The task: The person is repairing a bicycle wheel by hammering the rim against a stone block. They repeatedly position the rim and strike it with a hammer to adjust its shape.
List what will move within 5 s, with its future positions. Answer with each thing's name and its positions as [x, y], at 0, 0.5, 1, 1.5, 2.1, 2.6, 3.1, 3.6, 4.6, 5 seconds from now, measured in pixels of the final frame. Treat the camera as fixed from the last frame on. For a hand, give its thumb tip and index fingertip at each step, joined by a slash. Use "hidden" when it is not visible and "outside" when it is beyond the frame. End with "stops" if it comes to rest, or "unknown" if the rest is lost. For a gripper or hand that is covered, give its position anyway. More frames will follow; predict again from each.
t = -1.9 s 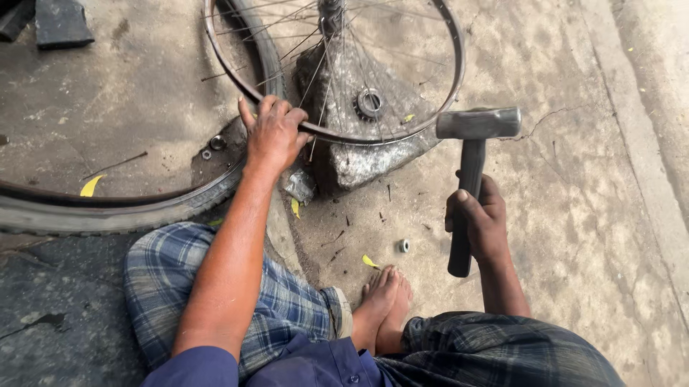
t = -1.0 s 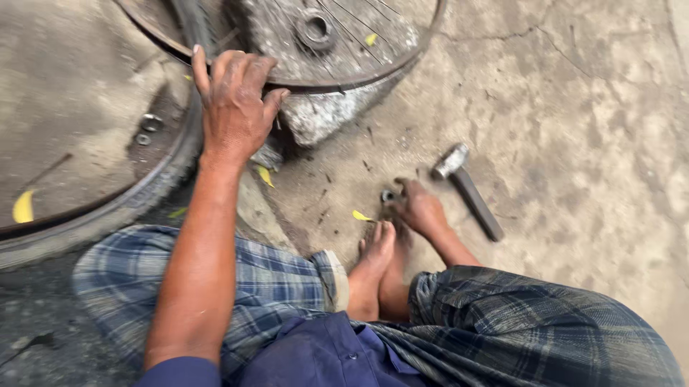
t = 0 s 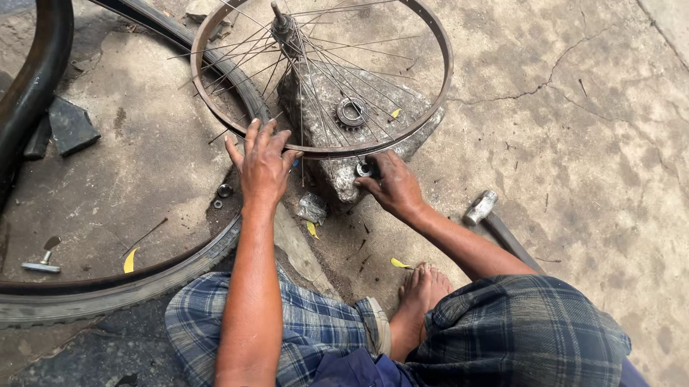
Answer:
rusty spoked bicycle wheel: [321, 65] [319, 67] [316, 72] [326, 68] [341, 19] [331, 78] [318, 76] [321, 65] stops
left hand: [296, 156]/[289, 136] [297, 152]/[290, 138] [302, 149]/[294, 138] [303, 144]/[291, 130] [306, 149]/[252, 107] [315, 161]/[250, 119] [310, 159]/[296, 141] [321, 169]/[305, 154] [308, 164]/[297, 153] [309, 165]/[297, 155]
right hand: [358, 182]/[369, 158] [372, 169]/[375, 166] [364, 168]/[373, 169] [376, 163]/[375, 169] [427, 65]/[424, 78] [417, 177]/[411, 176] [380, 172]/[383, 175] [370, 181]/[384, 183] [367, 192]/[380, 171] [361, 188]/[380, 169]

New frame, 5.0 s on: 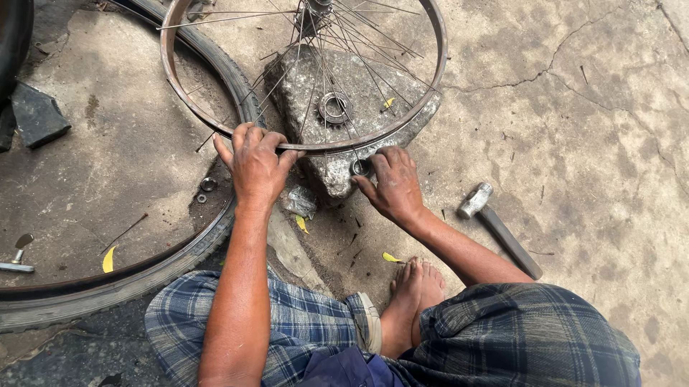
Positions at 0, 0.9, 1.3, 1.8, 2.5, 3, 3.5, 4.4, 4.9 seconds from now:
steel hammer with dark handle: [493, 223] [493, 223] [493, 223] [492, 219] [498, 153] [489, 142] [445, 170] [463, 220] [456, 223]
rusty spoked bicycle wheel: [305, 48] [305, 49] [304, 46] [288, 60] [293, 70] [294, 64] [287, 76] [299, 72] [304, 76]
small metal ring cup: [361, 168] [360, 167] [346, 178] stops
left hand: [298, 156]/[285, 146] [300, 156]/[285, 147] [300, 154]/[287, 144] [300, 155]/[284, 144] [301, 155]/[285, 143] [306, 155]/[290, 143] [318, 154]/[297, 145] [335, 158]/[316, 151] [337, 164]/[320, 152]
right hand: [354, 180]/[373, 160] [351, 180]/[374, 164] [391, 175]/[407, 162] [499, 240]/[513, 244] [460, 191]/[458, 185] [481, 204]/[489, 164] [450, 214]/[461, 173] [462, 234]/[470, 216] [381, 218]/[381, 187]

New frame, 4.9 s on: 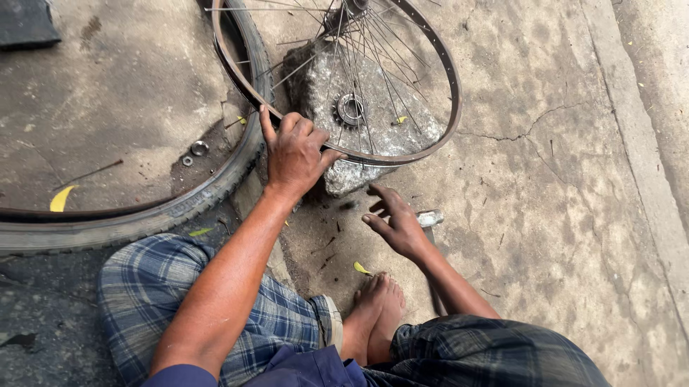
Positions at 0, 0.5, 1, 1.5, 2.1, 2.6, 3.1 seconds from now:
rusty spoked bicycle wheel: [336, 62] [348, 86] [349, 84] [345, 63] [349, 50] [355, 54] [347, 22]
small metal ring cup: [362, 168] [362, 168] [351, 220] [366, 181] [352, 174] [352, 174] [358, 171]
left hand: [341, 156]/[327, 140] [345, 149]/[329, 134] [343, 150]/[329, 137] [337, 147]/[326, 131] [345, 150]/[336, 134] [352, 146]/[335, 132] [333, 124]/[319, 108]
right hand: [367, 219]/[372, 190] [362, 223]/[364, 196] [353, 234]/[354, 222] [360, 197]/[367, 186] [360, 167]/[374, 167] [370, 155]/[379, 158] [363, 177]/[371, 184]

